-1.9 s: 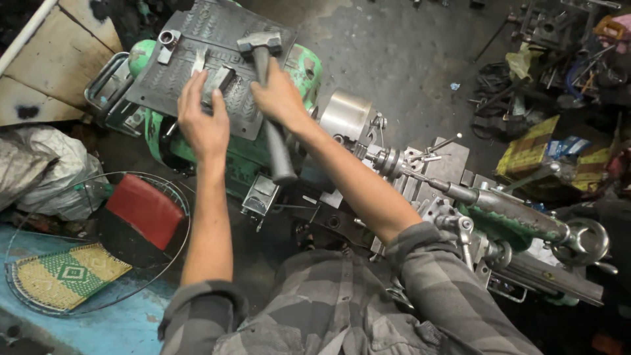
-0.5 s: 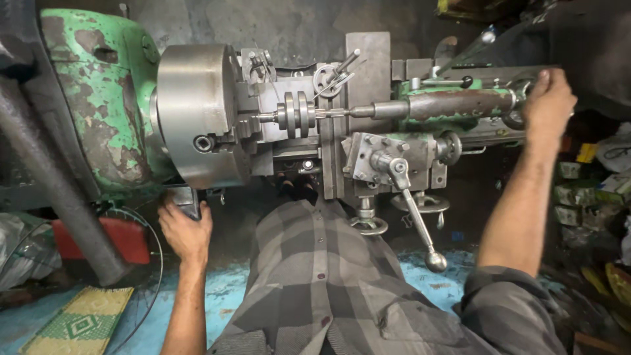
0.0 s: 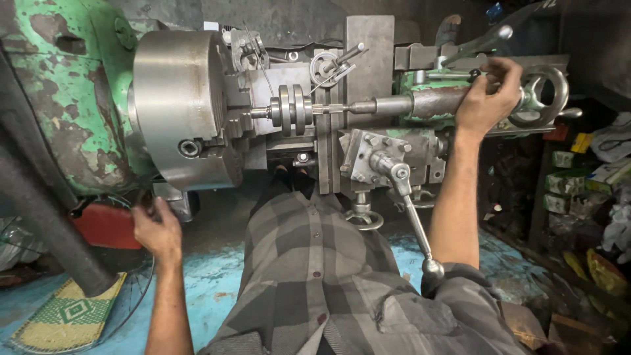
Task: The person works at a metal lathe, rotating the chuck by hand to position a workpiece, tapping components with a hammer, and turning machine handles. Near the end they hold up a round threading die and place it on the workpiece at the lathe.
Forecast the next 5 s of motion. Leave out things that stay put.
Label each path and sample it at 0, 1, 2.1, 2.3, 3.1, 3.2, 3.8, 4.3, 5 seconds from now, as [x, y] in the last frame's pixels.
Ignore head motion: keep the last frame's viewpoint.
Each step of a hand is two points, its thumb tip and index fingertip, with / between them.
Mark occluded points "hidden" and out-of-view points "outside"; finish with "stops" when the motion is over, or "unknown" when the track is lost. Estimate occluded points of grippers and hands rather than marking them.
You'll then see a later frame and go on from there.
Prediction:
left hand: [158, 196]/[142, 191] [184, 201]/[146, 182] [208, 206]/[184, 186] [252, 177]/[239, 169] [245, 163]/[240, 155] [245, 164]/[239, 155] [246, 163]/[240, 155] [246, 166]/[239, 157] [176, 195]/[154, 194]
right hand: [481, 81]/[485, 67] [486, 83]/[477, 80] stops

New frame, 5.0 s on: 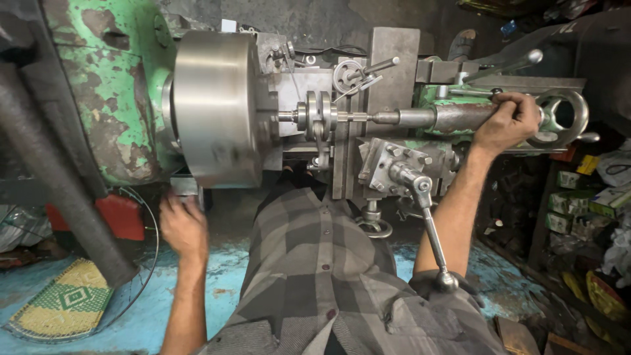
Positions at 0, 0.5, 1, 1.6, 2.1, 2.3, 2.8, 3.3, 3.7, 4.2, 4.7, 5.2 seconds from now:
left hand: [192, 192]/[170, 190] [186, 187]/[166, 186] [198, 193]/[168, 183] [200, 195]/[169, 184] [200, 196]/[171, 183] [207, 202]/[173, 182] [209, 199]/[171, 184] [210, 195]/[174, 180] [210, 190]/[167, 179] [209, 188]/[171, 182] [214, 192]/[176, 181] [213, 193]/[171, 186]

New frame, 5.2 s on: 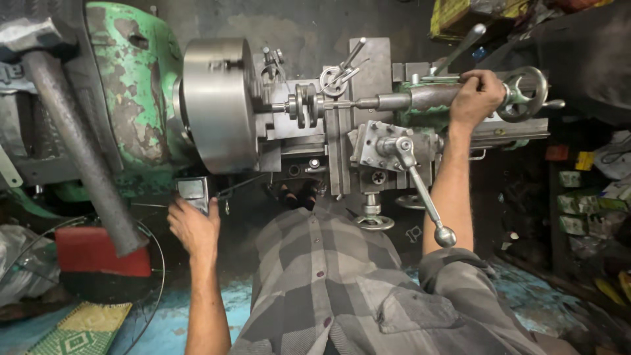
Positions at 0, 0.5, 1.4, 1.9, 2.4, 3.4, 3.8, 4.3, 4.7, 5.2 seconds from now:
left hand: [217, 196]/[178, 190] [292, 145]/[306, 135] [302, 137]/[317, 127] [294, 78]/[301, 60] [299, 130]/[307, 126] [300, 109]/[287, 82] [296, 94]/[280, 70] [309, 103]/[301, 99] [307, 102]/[297, 95] [291, 111]/[287, 102]
right hand: [476, 76]/[467, 74] [447, 72]/[453, 59] [443, 74]/[438, 76] [443, 71]/[438, 74] [444, 74]/[436, 77] [279, 101]/[290, 90] [256, 96]/[267, 93] [257, 101]/[265, 103] stops

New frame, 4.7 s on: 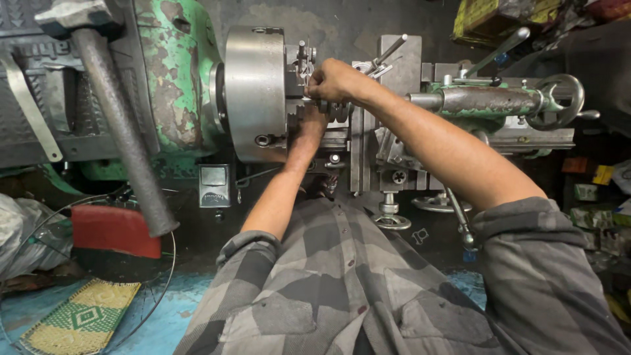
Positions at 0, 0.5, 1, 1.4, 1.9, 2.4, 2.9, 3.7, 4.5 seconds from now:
long tailstock clamp lever: [497, 53] [497, 53] [497, 53] [497, 53] [497, 53] [497, 53] [497, 53] hidden [519, 47]
left hand: [334, 96]/[325, 88] [318, 103]/[315, 94] [329, 105]/[320, 85] [300, 185]/[301, 178] [211, 187]/[198, 180] [222, 187]/[195, 174] [224, 189]/[195, 175] [235, 192]/[204, 181] [235, 189]/[198, 173]
right hand: [294, 92]/[304, 96] [291, 92]/[302, 92] [302, 75]/[311, 74] [417, 54]/[408, 54] [475, 83]/[472, 80] [477, 84]/[474, 82] [478, 86]/[476, 83] [483, 59]/[476, 60] [496, 26]/[499, 24]

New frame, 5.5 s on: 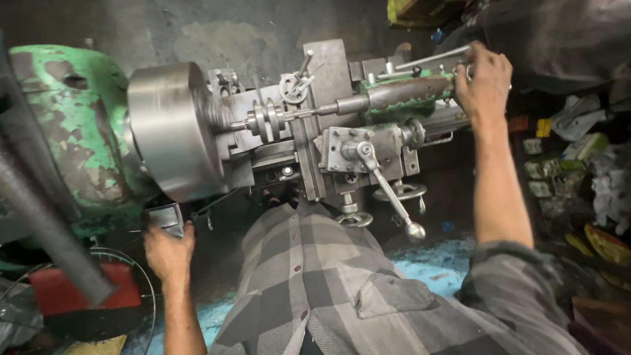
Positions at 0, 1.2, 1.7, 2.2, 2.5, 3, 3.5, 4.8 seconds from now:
round threading die: hidden hidden hidden hidden hidden [350, 174] [350, 174] [315, 191]
spoked tailstock handwheel: [471, 77] [460, 85] stops
long tailstock clamp lever: [432, 59] hidden hidden [416, 66] stops
left hand: [190, 220]/[148, 219] [179, 218]/[137, 218] [170, 231]/[130, 220] [164, 230]/[120, 226] [155, 230]/[109, 229] [142, 232]/[88, 229] [138, 234]/[85, 233] [133, 236]/[86, 239]
right hand: [464, 68]/[472, 52] [375, 206]/[373, 202] [381, 205]/[381, 205] [375, 203]/[370, 201] [380, 202]/[377, 206] [384, 205]/[383, 208] [384, 191]/[382, 193] [312, 198]/[313, 183]

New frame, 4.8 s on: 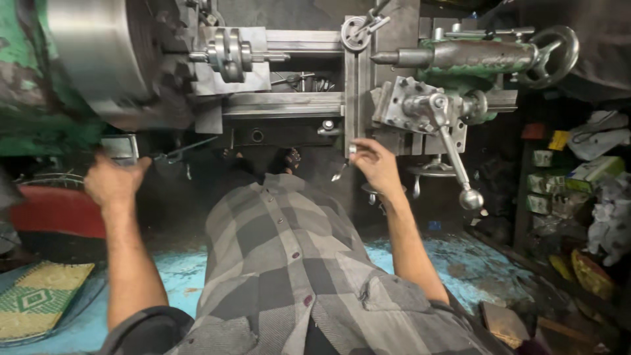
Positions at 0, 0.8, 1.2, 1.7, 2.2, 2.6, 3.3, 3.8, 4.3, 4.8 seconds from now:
steel lathe chuck: [113, 59] [113, 59] [113, 59] [129, 48] [126, 57] [119, 54] [119, 48] [124, 50] stops
small steel crankshaft: [230, 55] [230, 55] [230, 55] [243, 53] [239, 53] [234, 52] [230, 54] [237, 51] stops
round threading die: [353, 149] [299, 53] [295, 53] [292, 53] [286, 55] [284, 55] [290, 54] [296, 52] [297, 51] [303, 50]
left hand: [150, 158]/[101, 149] [147, 154]/[97, 144] [129, 141]/[106, 129] outside [95, 7]/outside outside [96, 13]/outside [170, 127]/[157, 125] [132, 154]/[91, 141] [136, 154]/[98, 141]
right hand: [351, 155]/[354, 139] [288, 62]/[291, 36] [283, 57]/[284, 35] [276, 39]/[273, 43] [270, 59]/[271, 28] [264, 63]/[268, 29] [274, 61]/[276, 31] [286, 61]/[288, 40] [291, 57]/[289, 38] [330, 27]/[310, 58]

